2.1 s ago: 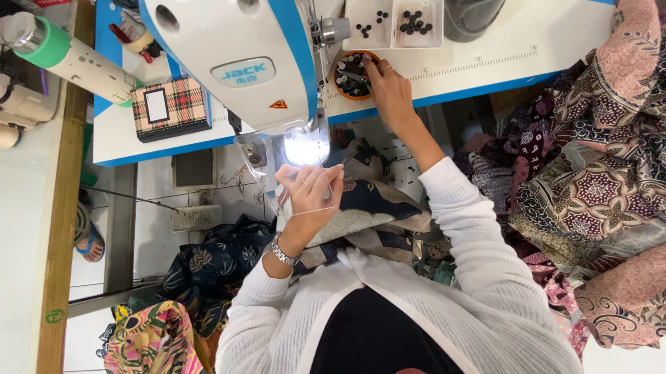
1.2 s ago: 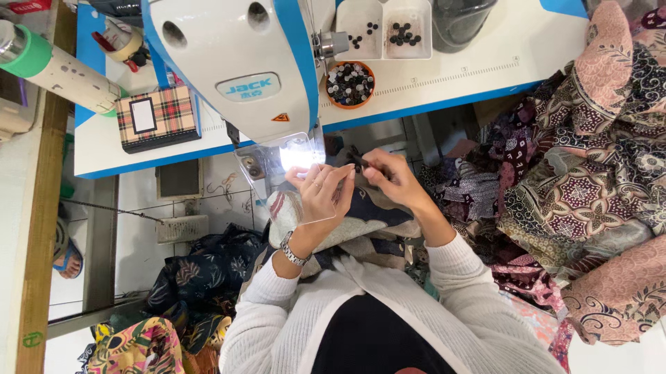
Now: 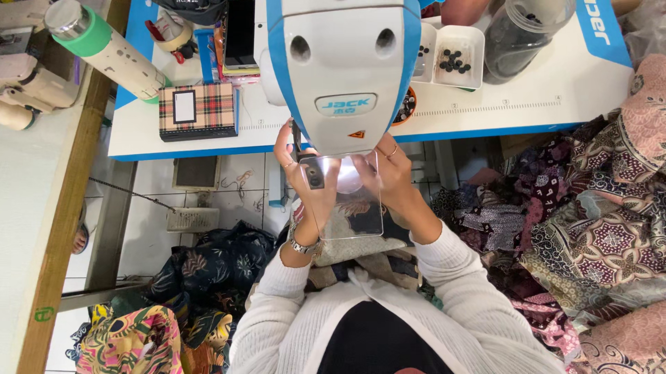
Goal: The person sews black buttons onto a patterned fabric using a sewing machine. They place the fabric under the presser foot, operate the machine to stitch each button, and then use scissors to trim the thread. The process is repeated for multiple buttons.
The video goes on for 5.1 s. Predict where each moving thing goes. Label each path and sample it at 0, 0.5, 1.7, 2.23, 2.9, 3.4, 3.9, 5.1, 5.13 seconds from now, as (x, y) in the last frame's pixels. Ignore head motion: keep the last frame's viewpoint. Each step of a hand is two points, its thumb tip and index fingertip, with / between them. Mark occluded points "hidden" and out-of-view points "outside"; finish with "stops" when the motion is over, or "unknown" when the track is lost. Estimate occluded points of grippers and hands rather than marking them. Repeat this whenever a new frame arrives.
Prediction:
left hand: (341, 155)/(329, 155) (333, 153)/(311, 133) (350, 175)/(331, 165) (339, 158)/(330, 158) (334, 154)/(327, 153) (355, 185)/(348, 176) (348, 168)/(334, 154) (339, 171)/(327, 155) (340, 171)/(327, 155)
right hand: (356, 151)/(361, 137) (366, 151)/(365, 139) (350, 172)/(353, 170) (363, 155)/(367, 138) (355, 155)/(363, 142) (358, 192)/(361, 185) (358, 170)/(357, 162) (347, 172)/(350, 166) (347, 172)/(351, 166)

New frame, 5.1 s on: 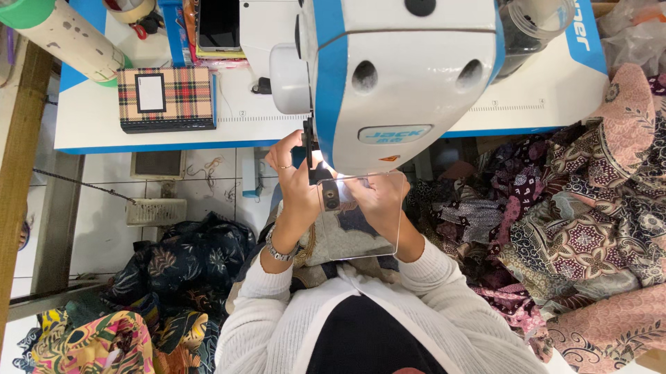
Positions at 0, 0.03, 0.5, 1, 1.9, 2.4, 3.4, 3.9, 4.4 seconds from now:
navy and beige patterned fabric: (338, 239) (338, 239) (338, 239) (338, 239) (311, 242) (319, 239) (358, 203) (352, 211) (352, 207)
left hand: (335, 170)/(324, 153) (336, 169)/(324, 152) (331, 160)/(324, 143) (339, 166)/(313, 132) (264, 223)/(259, 220) (295, 244)/(291, 235) (328, 145)/(323, 127) (330, 142)/(318, 127) (332, 133)/(322, 115)
right hand: (346, 173)/(350, 166) (346, 172)/(350, 166) (347, 173)/(350, 166) (346, 172)/(348, 166) (366, 213)/(370, 208) (335, 220)/(335, 210) (387, 145)/(392, 119) (373, 170)/(361, 160) (377, 167)/(374, 162)

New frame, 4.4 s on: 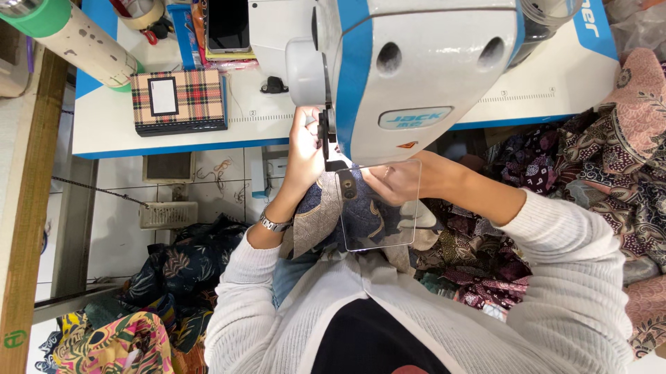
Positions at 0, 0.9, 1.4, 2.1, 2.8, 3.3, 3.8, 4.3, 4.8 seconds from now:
red and green thread snips: hidden hidden hidden hidden (469, 84) (469, 84) (469, 84) (469, 84) (456, 78)
navy and beige patterned fabric: (356, 213) (360, 221) (362, 214) (360, 207) (363, 204) (363, 203) (363, 202) (361, 203) (377, 208)
left hand: (334, 137)/(323, 120) (328, 146)/(318, 122) (325, 137)/(314, 121) (318, 126)/(312, 122) (314, 125)/(310, 123) (294, 125)/(287, 122) (287, 126)/(283, 122) (300, 120)/(296, 110) (337, 166)/(316, 150)
right hand: (380, 173)/(377, 168) (375, 174)/(367, 163) (381, 167)/(381, 140) (402, 126)/(393, 117) (400, 128)/(390, 118) (401, 127)/(402, 98) (402, 125)/(407, 88) (413, 105)/(411, 94) (438, 85)/(442, 77)

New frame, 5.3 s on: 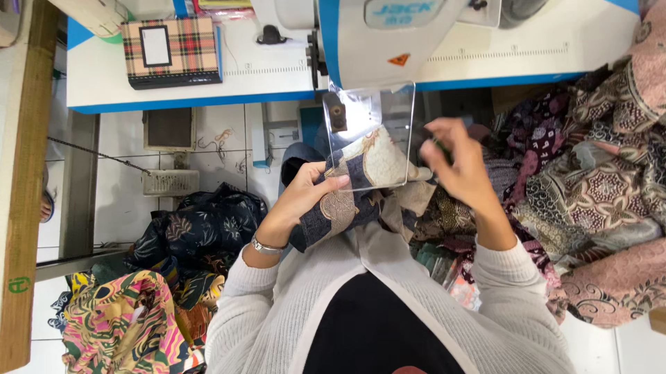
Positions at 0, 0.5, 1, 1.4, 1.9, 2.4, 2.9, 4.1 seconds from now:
red and green thread snips: (441, 150) (402, 201) (412, 203) (420, 205) (428, 209) (422, 226) (419, 223) (408, 221)
navy and beige patterned fabric: (356, 187) (344, 225) (350, 205) (354, 205) (355, 202) (358, 199) (358, 201) (352, 201)
left hand: (346, 180)/(355, 176) (357, 223)/(365, 210) (363, 193)/(360, 187) (382, 194)/(381, 179) (378, 194)/(382, 184) (380, 196)/(383, 185) (379, 197)/(383, 185) (374, 192)/(378, 183)
right hand: (429, 150)/(430, 130) (373, 208)/(361, 182) (378, 202)/(381, 188) (387, 190)/(389, 186) (417, 202)/(397, 197) (405, 214)/(394, 226) (402, 207)/(395, 222) (396, 201)/(382, 213)

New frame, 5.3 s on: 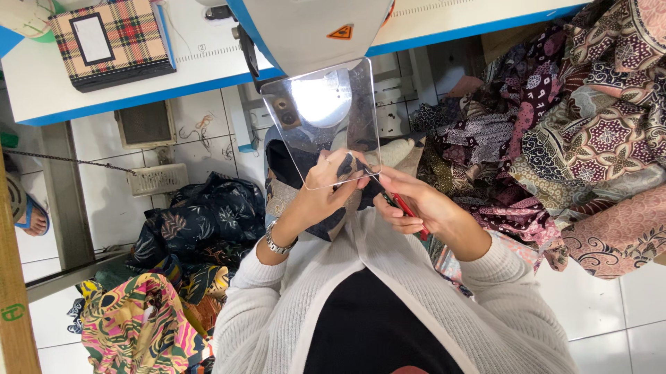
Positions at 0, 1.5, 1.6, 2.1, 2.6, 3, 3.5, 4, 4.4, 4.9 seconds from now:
red and green thread snips: (399, 203) (391, 206) (394, 208) (390, 209) (384, 181) (401, 159) (357, 110) hidden hidden hidden
navy and beige patterned fabric: (333, 185) (337, 193) (337, 194) (336, 195) (336, 198) (337, 198) (331, 184) (330, 190) (338, 167) (321, 193)
left hand: (360, 176)/(361, 160) (361, 186)/(362, 172) (362, 186)/(363, 174) (363, 186)/(364, 174) (362, 181)/(362, 171) (355, 179)/(360, 172) (311, 165)/(304, 160) (311, 159)/(312, 156) (285, 164)/(286, 156) (327, 196)/(320, 208)
right hand: (384, 175)/(363, 186) (385, 186)/(370, 200) (384, 186)/(370, 200) (379, 189)/(381, 202) (371, 179)/(376, 166) (384, 157)/(385, 159) (355, 109)/(348, 97) (348, 107)/(341, 80) (418, 16)/(422, 2) (351, 178)/(349, 166)

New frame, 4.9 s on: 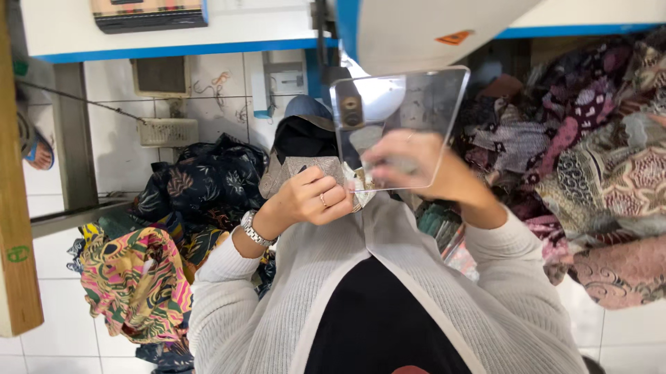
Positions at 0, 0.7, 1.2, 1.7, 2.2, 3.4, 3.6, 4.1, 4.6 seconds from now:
red and green thread snips: hidden hidden outside outside outside outside outside outside (450, 98)
navy and beige patterned fabric: (333, 175) (332, 176) (343, 187) (342, 183) (356, 172) stops
left hand: (348, 186)/(340, 198) (354, 187)/(350, 197) (335, 235)/(322, 217) (283, 177)/(275, 172) (336, 70)/(333, 51) (362, 75)/(363, 64) (405, 82)/(421, 72) (408, 104)/(424, 96) (399, 108)/(401, 105)
right hand: (377, 171)/(376, 157) (399, 145)/(401, 142) (385, 210)/(374, 186) (420, 189)/(421, 180) (402, 61)/(409, 26) (417, 65)/(417, 50) (439, 74)/(436, 77) outside (452, 100)/(458, 85)

